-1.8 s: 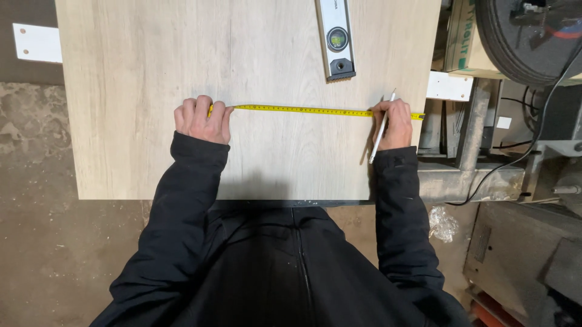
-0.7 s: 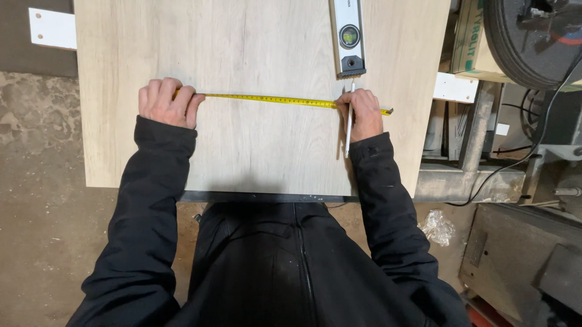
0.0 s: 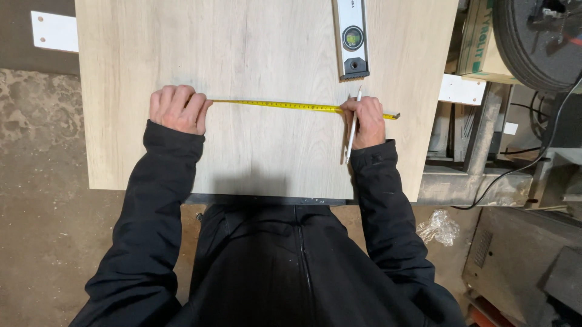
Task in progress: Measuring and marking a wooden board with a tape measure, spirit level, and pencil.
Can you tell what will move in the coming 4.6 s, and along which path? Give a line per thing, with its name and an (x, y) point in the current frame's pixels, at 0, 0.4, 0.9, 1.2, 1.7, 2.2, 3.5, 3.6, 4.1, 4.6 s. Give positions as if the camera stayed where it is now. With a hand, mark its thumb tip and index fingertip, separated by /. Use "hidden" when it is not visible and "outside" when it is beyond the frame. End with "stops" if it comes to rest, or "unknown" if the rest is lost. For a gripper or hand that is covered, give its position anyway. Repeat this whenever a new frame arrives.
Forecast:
white pencil: (354, 125) (352, 125) (346, 123) (327, 122) (298, 124) (334, 112) (358, 114) (357, 113) (349, 114) (331, 109)
left hand: (208, 100)/(202, 102) (207, 101)/(202, 103) (206, 99)/(201, 100) (206, 98)/(200, 98) (204, 100)/(199, 102) (205, 99)/(197, 101) (202, 94)/(196, 95) (201, 93)/(195, 95) (200, 90)/(196, 90) (202, 90)/(197, 90)
right hand: (345, 109)/(345, 108) (346, 109)/(344, 106) (340, 108)/(339, 104) (318, 109)/(318, 103) (281, 114)/(284, 108) (326, 96)/(310, 91) (348, 106)/(342, 93) (347, 106)/(340, 94) (343, 107)/(335, 93) (313, 107)/(303, 102)

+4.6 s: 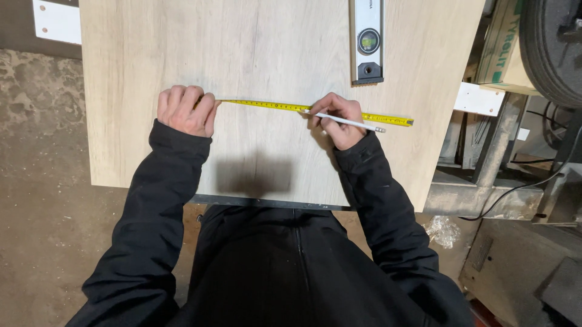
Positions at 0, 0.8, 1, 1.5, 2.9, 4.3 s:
white pencil: (344, 121) (365, 117) (367, 111) (381, 107) (332, 122) (316, 127)
left hand: (215, 100)/(210, 100) (214, 103)/(216, 100) (224, 103)/(228, 94) (229, 106)/(238, 100) stops
right hand: (326, 119)/(316, 114) (350, 116)/(337, 114) (352, 111)/(339, 110) (379, 99)/(363, 106) (310, 117)/(306, 114) (290, 120)/(291, 116)

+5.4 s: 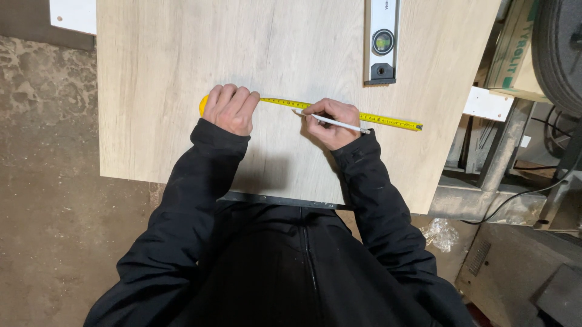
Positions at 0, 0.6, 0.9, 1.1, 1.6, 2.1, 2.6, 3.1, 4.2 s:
yellow tape measure: (218, 104) (224, 109) (206, 113) (196, 118) (197, 129) (178, 122) (182, 126) (196, 140) (220, 167)
white pencil: (333, 122) (384, 167) (398, 211) (384, 219) (359, 256) (352, 277) (403, 170) (385, 103) (319, 250)
silver spirit level: (382, 37) (382, 37) (382, 37) (382, 37) (382, 37) (382, 37) (382, 37) (379, 19) (327, 126)
left hand: (246, 100)/(254, 94) (253, 104)/(259, 101) (214, 104)/(217, 104) (199, 109)/(201, 109) (202, 128)/(205, 120) (184, 129)/(184, 115) (195, 129)/(176, 111) (217, 142)/(186, 118) (239, 181)/(216, 148)
right hand: (307, 116)/(308, 112) (373, 136)/(373, 127) (400, 193)/(400, 178) (382, 202)/(384, 190) (357, 239)/(361, 230) (345, 254)/(354, 252) (384, 158)/(404, 152) (362, 99)/(390, 97) (294, 240)/(321, 241)

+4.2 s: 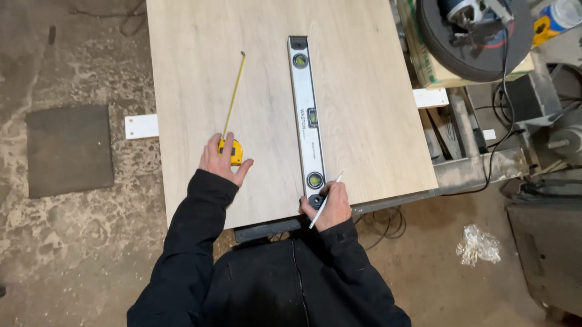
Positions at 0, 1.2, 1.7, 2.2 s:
yellow tape measure: (232, 152) (225, 143) (220, 124) (220, 124)
white pencil: (326, 201) (311, 191) (312, 185) (325, 166)
silver spirit level: (307, 120) (291, 108) (282, 103) (278, 91)
left hand: (249, 161)/(228, 134) (238, 147)/(224, 133) (262, 153)/(249, 134) (293, 124)/(286, 81)
right hand: (304, 198)/(326, 192) (290, 190)/(312, 179) (287, 189)/(310, 175) (298, 173)/(318, 155)

